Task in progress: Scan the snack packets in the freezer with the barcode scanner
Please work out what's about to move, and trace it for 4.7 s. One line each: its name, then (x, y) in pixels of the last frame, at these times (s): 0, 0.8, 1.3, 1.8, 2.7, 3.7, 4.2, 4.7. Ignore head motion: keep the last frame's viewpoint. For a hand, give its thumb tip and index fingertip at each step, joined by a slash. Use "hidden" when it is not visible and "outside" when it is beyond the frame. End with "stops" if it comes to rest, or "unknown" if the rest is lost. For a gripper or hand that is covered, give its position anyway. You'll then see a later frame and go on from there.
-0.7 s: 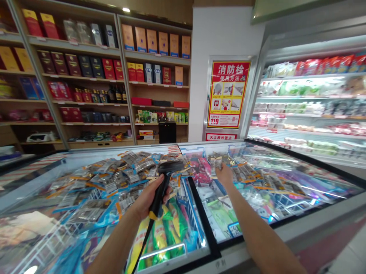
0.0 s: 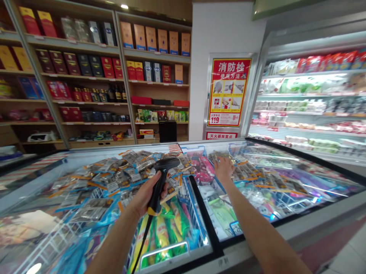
black and yellow barcode scanner: (161, 179) (164, 180) (170, 182) (169, 182) (167, 182) (161, 181) (163, 181) (168, 183)
orange-edged snack packet: (184, 162) (194, 160) (203, 165) (204, 164) (214, 168) hidden hidden hidden
blue-edged snack packet: hidden hidden hidden hidden hidden (187, 169) (193, 171) (202, 165)
left hand: (161, 173)/(168, 178) (165, 173)/(170, 181) (169, 178)/(176, 185) (169, 177)/(175, 184) (168, 176)/(173, 185) (164, 175)/(170, 180) (166, 175)/(169, 184) (168, 177)/(173, 186)
right hand: (216, 161)/(218, 158) (197, 165)/(196, 164) (207, 168)/(206, 166) (208, 168)/(206, 165) (219, 168)/(219, 163) (192, 166)/(196, 168) (193, 174)/(198, 174) (203, 171)/(204, 167)

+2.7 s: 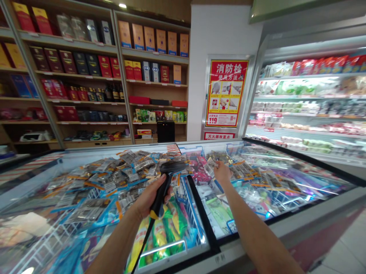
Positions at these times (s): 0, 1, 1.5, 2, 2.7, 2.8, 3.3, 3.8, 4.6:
black and yellow barcode scanner: (165, 182) (159, 180) (161, 181) (166, 182) (163, 181) (164, 181) (162, 181) (158, 180) (158, 180)
blue-edged snack packet: hidden (185, 169) (191, 171) (199, 165) (204, 164) (211, 160) (225, 167) hidden hidden
left hand: (166, 176)/(171, 184) (162, 174)/(168, 179) (163, 174)/(167, 183) (166, 176)/(171, 185) (165, 174)/(168, 183) (164, 174)/(167, 184) (164, 175)/(168, 182) (159, 173)/(165, 179) (161, 173)/(166, 180)
right hand: (216, 168)/(216, 163) (190, 166)/(194, 168) (191, 174)/(196, 173) (200, 170)/(202, 167) (205, 168)/(208, 164) (210, 167)/(214, 162) (225, 168)/(228, 164) (218, 164)/(219, 163) (196, 168)/(194, 167)

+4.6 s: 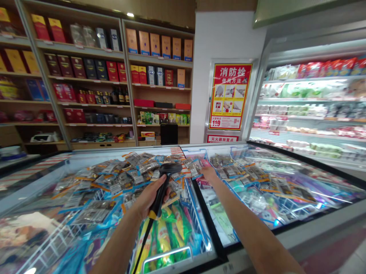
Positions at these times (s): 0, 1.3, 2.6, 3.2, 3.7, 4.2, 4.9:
black and yellow barcode scanner: (164, 183) (169, 184) (164, 184) (164, 184) (168, 184) (168, 185) (172, 186)
blue-edged snack packet: (194, 169) (231, 164) hidden hidden hidden hidden hidden
orange-edged snack packet: hidden hidden (184, 172) (190, 171) (207, 167) (203, 172) (207, 168)
left hand: (167, 176)/(171, 183) (172, 178)/(173, 186) (165, 177)/(171, 183) (166, 177)/(171, 185) (170, 178)/(176, 186) (170, 179)/(175, 186) (172, 180)/(177, 191)
right hand: (200, 171)/(199, 170) (235, 168)/(234, 166) (190, 170)/(188, 166) (195, 168)/(199, 169) (205, 169)/(207, 165) (205, 173)/(203, 169) (209, 172)/(206, 167)

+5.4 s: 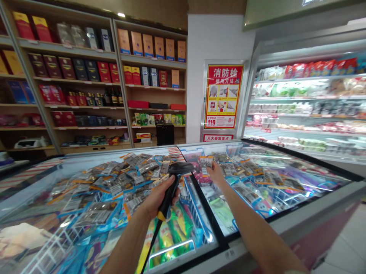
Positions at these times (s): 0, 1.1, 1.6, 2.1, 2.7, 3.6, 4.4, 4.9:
black and yellow barcode scanner: (173, 183) (151, 190) (152, 185) (159, 189) (162, 188) (163, 184) (156, 185) (152, 184)
blue-edged snack packet: hidden (177, 173) (176, 172) (199, 166) (198, 167) (197, 168) (214, 170) (221, 172)
left hand: (174, 177)/(178, 186) (153, 184)/(157, 192) (154, 179)/(157, 191) (161, 184)/(163, 195) (163, 183)/(171, 188) (164, 179)/(172, 184) (157, 180)/(163, 188) (154, 178)/(159, 185)
right hand: (208, 168)/(206, 164) (203, 167)/(203, 167) (178, 170)/(179, 172) (202, 170)/(201, 167) (202, 170)/(202, 167) (204, 170)/(204, 167) (218, 171)/(220, 165) (227, 172)/(226, 168)

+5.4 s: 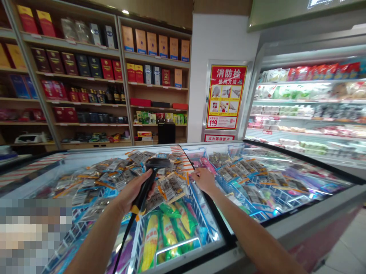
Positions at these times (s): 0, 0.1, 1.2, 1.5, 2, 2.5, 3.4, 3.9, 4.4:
black and yellow barcode scanner: (149, 179) (147, 179) (162, 183) (164, 182) (160, 182) (158, 182) (155, 182) (160, 183) (160, 183)
orange-edged snack packet: (179, 181) (178, 181) (200, 165) (199, 165) (218, 164) (234, 168) hidden hidden hidden
orange-edged snack packet: (169, 188) (169, 188) (169, 188) (169, 188) (169, 188) (169, 188) (176, 186) (199, 167) (188, 179)
left hand: (154, 171)/(157, 179) (151, 171)/(154, 178) (164, 176)/(167, 186) (165, 176)/(171, 183) (162, 176)/(165, 189) (160, 176)/(161, 186) (159, 175)/(161, 184) (161, 177)/(164, 184) (162, 176)/(165, 186)
right hand: (193, 172)/(193, 173) (182, 177)/(185, 180) (206, 169)/(204, 167) (205, 169)/(204, 167) (225, 166)/(224, 164) (241, 169)/(241, 167) (179, 181)/(186, 183) (206, 163)/(204, 163) (195, 175)/(197, 162)

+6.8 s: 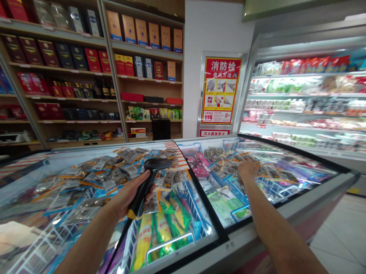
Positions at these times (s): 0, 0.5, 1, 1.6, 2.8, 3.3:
black and yellow barcode scanner: (149, 180) (139, 175) (145, 179) (150, 181) (154, 181) (153, 181)
orange-edged snack packet: (152, 202) (147, 202) (165, 182) (180, 166) (195, 159) (208, 158)
left hand: (150, 173)/(156, 179) (140, 168)/(147, 175) (146, 171)/(151, 180) (152, 174)/(157, 182) (155, 175)/(162, 182) (155, 175)/(159, 184)
right hand: (244, 163)/(246, 159) (142, 219)/(144, 190) (168, 193)/(166, 174) (188, 169)/(190, 168) (200, 161)/(198, 158) (215, 158)/(214, 153)

